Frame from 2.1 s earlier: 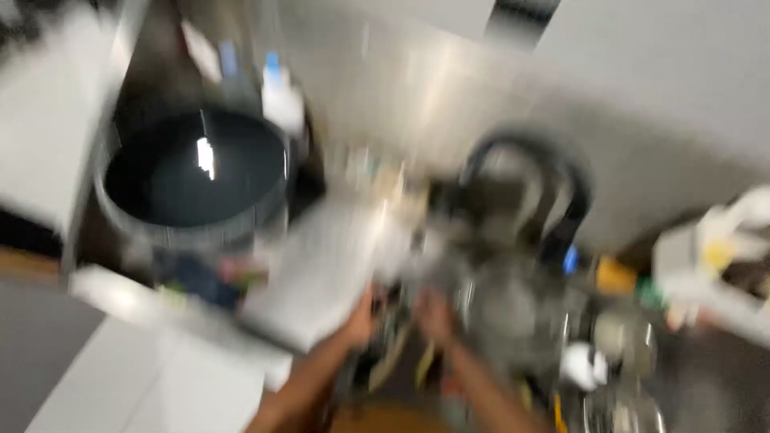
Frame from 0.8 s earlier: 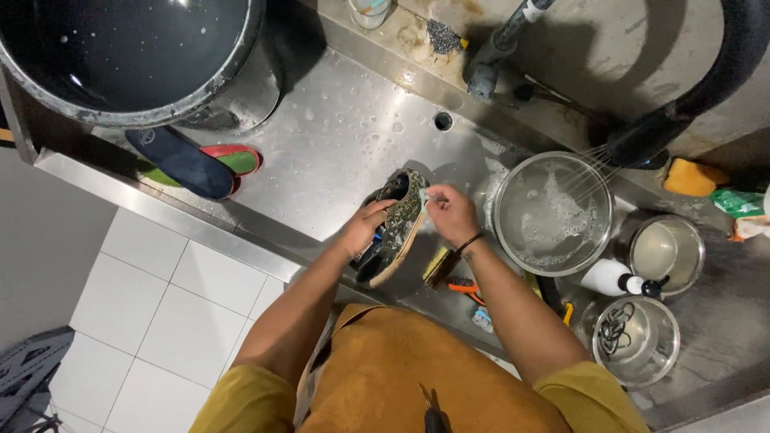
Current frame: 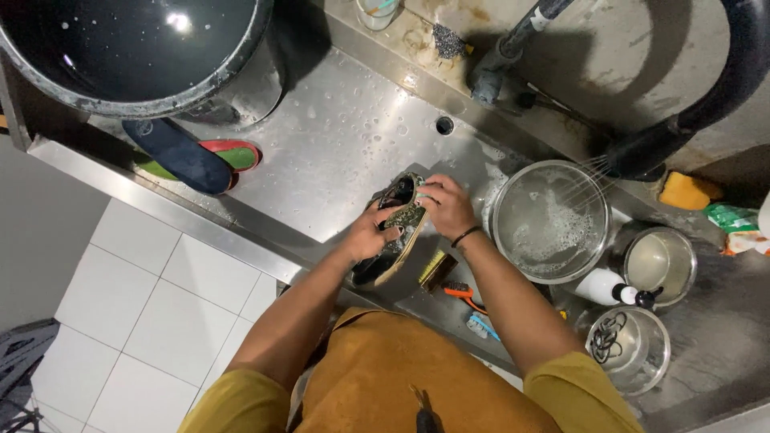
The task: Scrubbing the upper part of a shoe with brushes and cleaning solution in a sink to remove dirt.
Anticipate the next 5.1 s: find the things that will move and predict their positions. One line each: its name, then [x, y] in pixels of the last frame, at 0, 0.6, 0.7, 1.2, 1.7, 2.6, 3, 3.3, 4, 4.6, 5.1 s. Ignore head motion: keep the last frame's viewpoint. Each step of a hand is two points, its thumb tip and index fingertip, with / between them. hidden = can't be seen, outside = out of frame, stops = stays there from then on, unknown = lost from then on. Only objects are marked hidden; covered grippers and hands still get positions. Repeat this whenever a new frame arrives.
small pale green sponge: [420, 197] [418, 193] [417, 192] [415, 189] [421, 186] [393, 212] [410, 203] [411, 202] [413, 200] [389, 210] hidden
left hand: [399, 228]/[401, 205] [396, 228]/[400, 207] [396, 225]/[400, 204] [397, 228]/[402, 207] [397, 227]/[401, 207] [404, 228]/[402, 211] [409, 232]/[403, 216] [413, 231]/[408, 220] [408, 231]/[401, 217] stops
right hand: [420, 194]/[418, 185] [418, 183]/[413, 186] [419, 183]/[416, 190] [424, 187]/[420, 190] [430, 179]/[425, 182] [399, 217]/[394, 214] [418, 205]/[413, 204] [405, 215]/[404, 213] [422, 200]/[416, 199] [390, 217]/[388, 213] [385, 222]/[384, 217]

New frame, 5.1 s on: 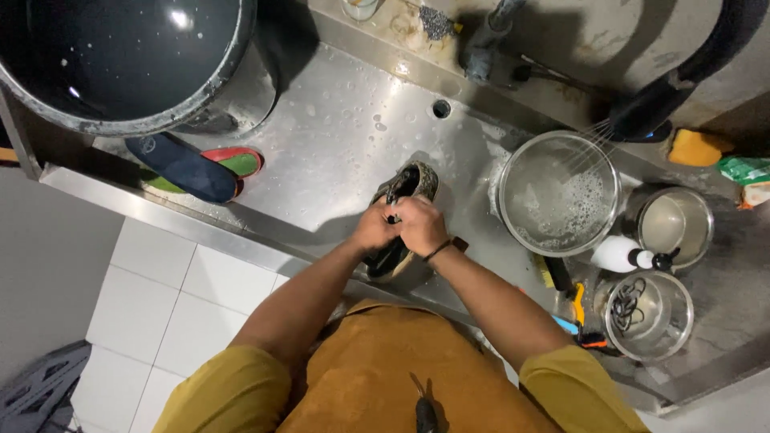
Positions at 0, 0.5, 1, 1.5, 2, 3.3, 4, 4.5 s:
small pale green sponge: hidden hidden hidden hidden hidden [402, 213] [416, 190] [416, 190]
left hand: [411, 224]/[406, 210] [412, 247]/[404, 230] [410, 243]/[407, 226] [407, 242]/[409, 223] [408, 244]/[410, 223] [410, 242]/[411, 222] [410, 244]/[412, 200] [415, 244]/[410, 220]
right hand: [393, 214]/[392, 209] [393, 215]/[388, 217] [383, 239]/[393, 219] [391, 221]/[393, 220] [400, 228]/[397, 225] [408, 215]/[405, 220] [423, 188]/[418, 189] [424, 187]/[415, 190]

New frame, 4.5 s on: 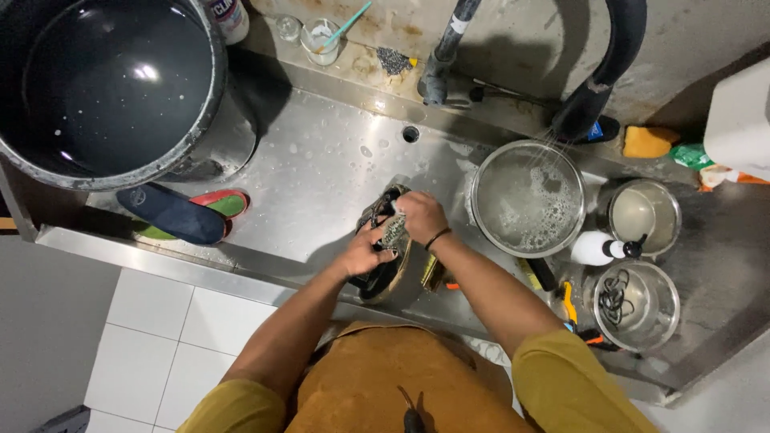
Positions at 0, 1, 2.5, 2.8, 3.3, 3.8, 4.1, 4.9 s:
olive patterned shoe with tan sole: [385, 243] [384, 242] [380, 242] [380, 242] [379, 241] [383, 239] [378, 236] [389, 210]
small pale green sponge: [397, 207] [375, 222] hidden [390, 214] [371, 233] [403, 181] [432, 184] [512, 192]
left hand: [401, 258]/[394, 236] [396, 256]/[392, 230] [388, 255]/[386, 229] [390, 256]/[388, 229] [391, 255]/[386, 231] [391, 250]/[384, 197] [387, 248]/[377, 191] [409, 193]/[390, 184]
right hand: [405, 203]/[396, 207] [380, 225]/[381, 230] [401, 205]/[393, 205] [400, 216]/[392, 214] [378, 233]/[369, 231] [410, 181]/[404, 181] [401, 180]/[393, 176] [505, 193]/[503, 185]

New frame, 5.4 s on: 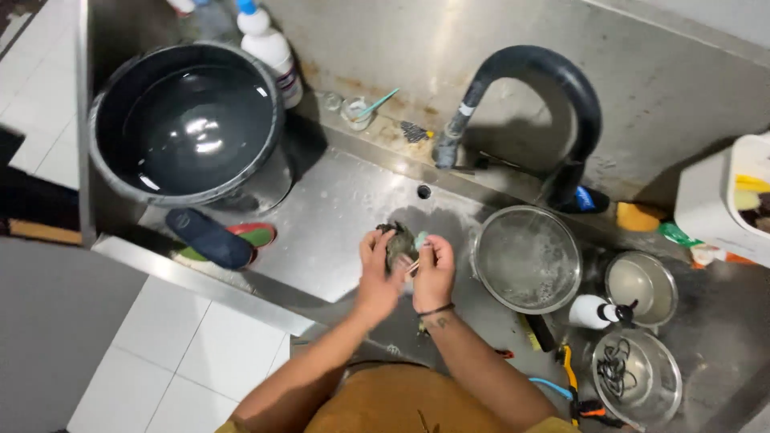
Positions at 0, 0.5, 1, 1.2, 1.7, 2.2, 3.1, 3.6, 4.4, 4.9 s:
olive patterned shoe with tan sole: [397, 247] [366, 264] [362, 258] [369, 258] [370, 256] [367, 253] [358, 256] [356, 250] [357, 251] [352, 247]
small pale green sponge: [421, 242] [381, 260] [363, 256] [379, 253] [381, 259] hidden hidden hidden [362, 248] [372, 246]
left hand: [402, 264]/[393, 232] [377, 286]/[366, 248] [376, 286]/[365, 238] [387, 284]/[374, 238] [384, 280]/[375, 230] [378, 280]/[372, 230] [368, 282]/[363, 231] [360, 278]/[357, 226] [365, 279]/[361, 226] [350, 271]/[349, 227]
right hand: [430, 246]/[430, 240] [388, 259]/[382, 256] [369, 263]/[364, 262] [381, 257]/[380, 252] [386, 253]/[377, 255] [371, 260]/[368, 258] [365, 259]/[360, 257] [361, 251]/[351, 255] [359, 255]/[361, 251] [379, 246]/[374, 246]

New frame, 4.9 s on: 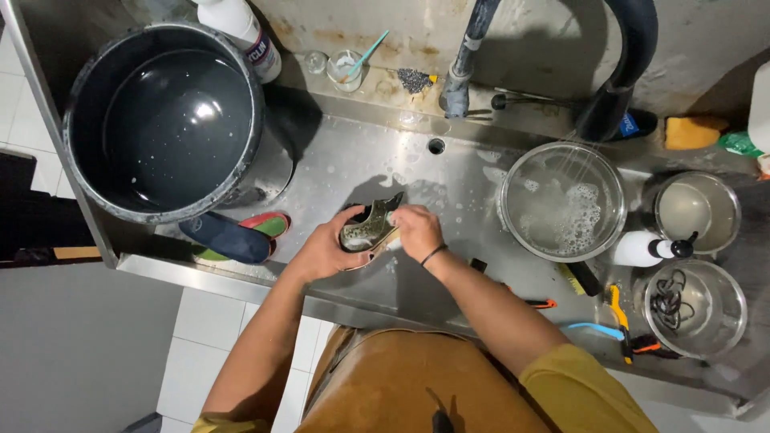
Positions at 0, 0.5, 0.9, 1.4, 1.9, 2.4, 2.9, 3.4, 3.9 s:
olive patterned shoe with tan sole: [369, 230] [366, 242] [362, 242] [361, 250] [372, 243] [387, 237] [396, 244] stops
small pale green sponge: [391, 219] [366, 225] [369, 221] [371, 219] [386, 221] [543, 200] [395, 231] [402, 224] [401, 224]
left hand: [371, 258]/[362, 208] [364, 261]/[358, 223] [364, 259]/[356, 225] [362, 270]/[358, 230] [367, 271]/[362, 230] [377, 260]/[368, 233] [392, 259]/[380, 231] [391, 263]/[385, 230] [394, 264]/[391, 238]
right hand: [398, 218]/[393, 219] [374, 229]/[366, 235] [376, 221]/[371, 227] [374, 214]/[371, 218] [388, 221]/[386, 220] [529, 201]/[536, 192] [404, 240]/[392, 236] [408, 219]/[402, 215] [408, 220]/[399, 217]

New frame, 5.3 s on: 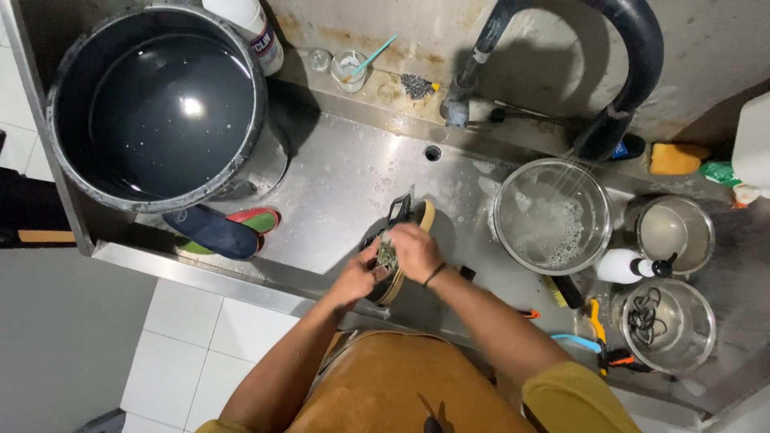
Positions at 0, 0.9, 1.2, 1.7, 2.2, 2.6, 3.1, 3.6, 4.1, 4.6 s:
olive patterned shoe with tan sole: [392, 250] [390, 250] [387, 252] [383, 254] [385, 256] [385, 255] [383, 261] [385, 261] stops
small pale green sponge: [385, 237] [396, 223] [389, 232] [388, 233] [393, 241] [391, 241] [384, 241] [383, 250] [376, 263] hidden
left hand: [387, 273]/[377, 236] [384, 264]/[379, 235] [379, 264]/[375, 237] [380, 264]/[376, 242] [375, 252]/[366, 247] [375, 256]/[374, 267] [364, 259]/[368, 263] [369, 261]/[369, 266] [376, 278]/[373, 260] [374, 259]/[375, 261]
right hand: [391, 237]/[384, 234] [406, 220]/[397, 220] [397, 232]/[390, 232] [395, 228]/[390, 233] [398, 243]/[393, 234] [394, 238]/[391, 234] [388, 238]/[383, 240] [386, 250]/[382, 251] [384, 261]/[377, 265] [385, 244]/[378, 247]

